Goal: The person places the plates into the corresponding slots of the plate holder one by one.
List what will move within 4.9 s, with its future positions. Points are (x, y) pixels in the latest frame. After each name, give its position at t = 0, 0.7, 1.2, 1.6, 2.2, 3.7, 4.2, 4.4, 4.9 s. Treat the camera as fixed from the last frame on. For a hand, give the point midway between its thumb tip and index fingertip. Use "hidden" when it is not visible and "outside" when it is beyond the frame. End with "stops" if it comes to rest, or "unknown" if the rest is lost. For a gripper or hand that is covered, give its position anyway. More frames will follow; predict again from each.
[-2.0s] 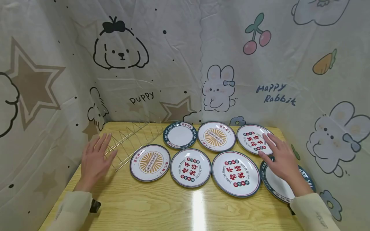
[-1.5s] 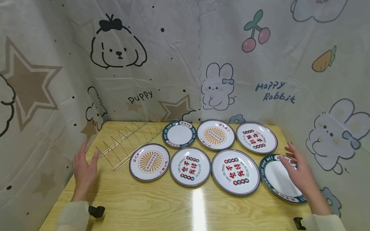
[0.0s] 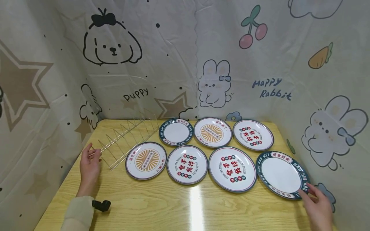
large white plate with teal lettered rim: (283, 175) (283, 174) (283, 175) (284, 173) (286, 169) (235, 131) (213, 124) (206, 121) (191, 116)
right hand: (302, 185) (297, 190) (297, 190) (301, 187) (303, 183) (252, 139) (229, 128) (222, 125) (207, 120)

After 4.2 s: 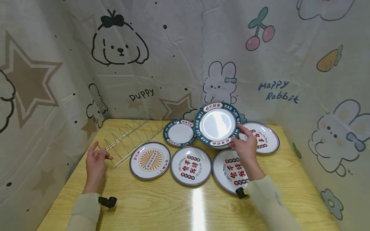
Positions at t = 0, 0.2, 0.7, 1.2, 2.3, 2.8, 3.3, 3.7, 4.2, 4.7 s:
large white plate with teal lettered rim: (217, 125) (210, 122) (196, 117) (182, 113) (173, 108) (172, 109) (171, 109) (170, 109) (167, 109) (165, 109)
right hand: (233, 130) (227, 127) (211, 121) (198, 115) (186, 109) (184, 109) (183, 110) (181, 111) (177, 112) (177, 110)

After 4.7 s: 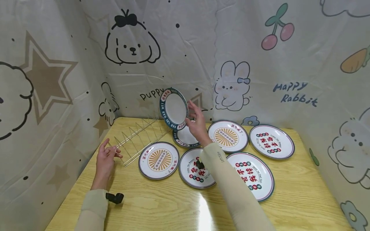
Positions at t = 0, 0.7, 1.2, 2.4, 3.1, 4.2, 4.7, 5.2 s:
large white plate with teal lettered rim: (175, 109) (176, 109) (172, 111) (159, 116) (159, 116) (163, 112) stops
right hand: (187, 110) (187, 112) (183, 115) (171, 117) (173, 116) (171, 112) (175, 110) (175, 110)

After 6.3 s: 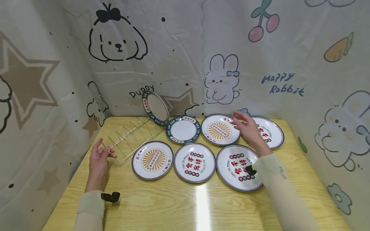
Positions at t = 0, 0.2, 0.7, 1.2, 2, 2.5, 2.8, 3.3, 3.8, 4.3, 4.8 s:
white plate with red Chinese characters: (264, 133) (264, 133) (264, 133) (264, 133) (262, 133) (263, 133) (264, 134) (265, 133) (266, 132) (269, 127) (255, 125)
right hand: (232, 115) (253, 119) (282, 130) (282, 138) (277, 142) (276, 143) (278, 142) (279, 140) (280, 138) (282, 134) (270, 130)

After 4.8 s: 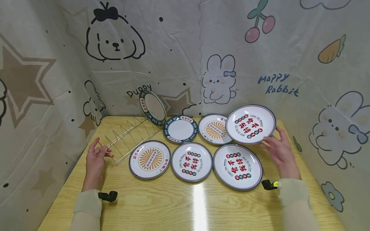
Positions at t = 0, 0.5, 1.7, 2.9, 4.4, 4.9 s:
white plate with red Chinese characters: (251, 124) (233, 123) (191, 130) (170, 128) (159, 120) (157, 118)
right hand: (266, 130) (250, 126) (205, 131) (181, 130) (165, 124) (163, 123)

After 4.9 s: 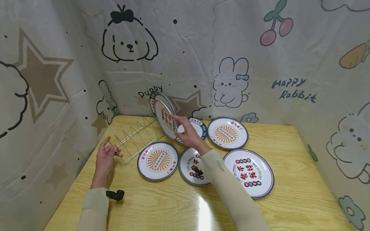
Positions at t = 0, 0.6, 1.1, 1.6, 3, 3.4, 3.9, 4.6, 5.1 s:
white plate with red Chinese characters: (166, 119) (165, 117) (163, 114) (161, 114) (158, 113) stops
right hand: (173, 124) (174, 119) (174, 118) (173, 118) (172, 119) (180, 119) (213, 129) (273, 163) (273, 169)

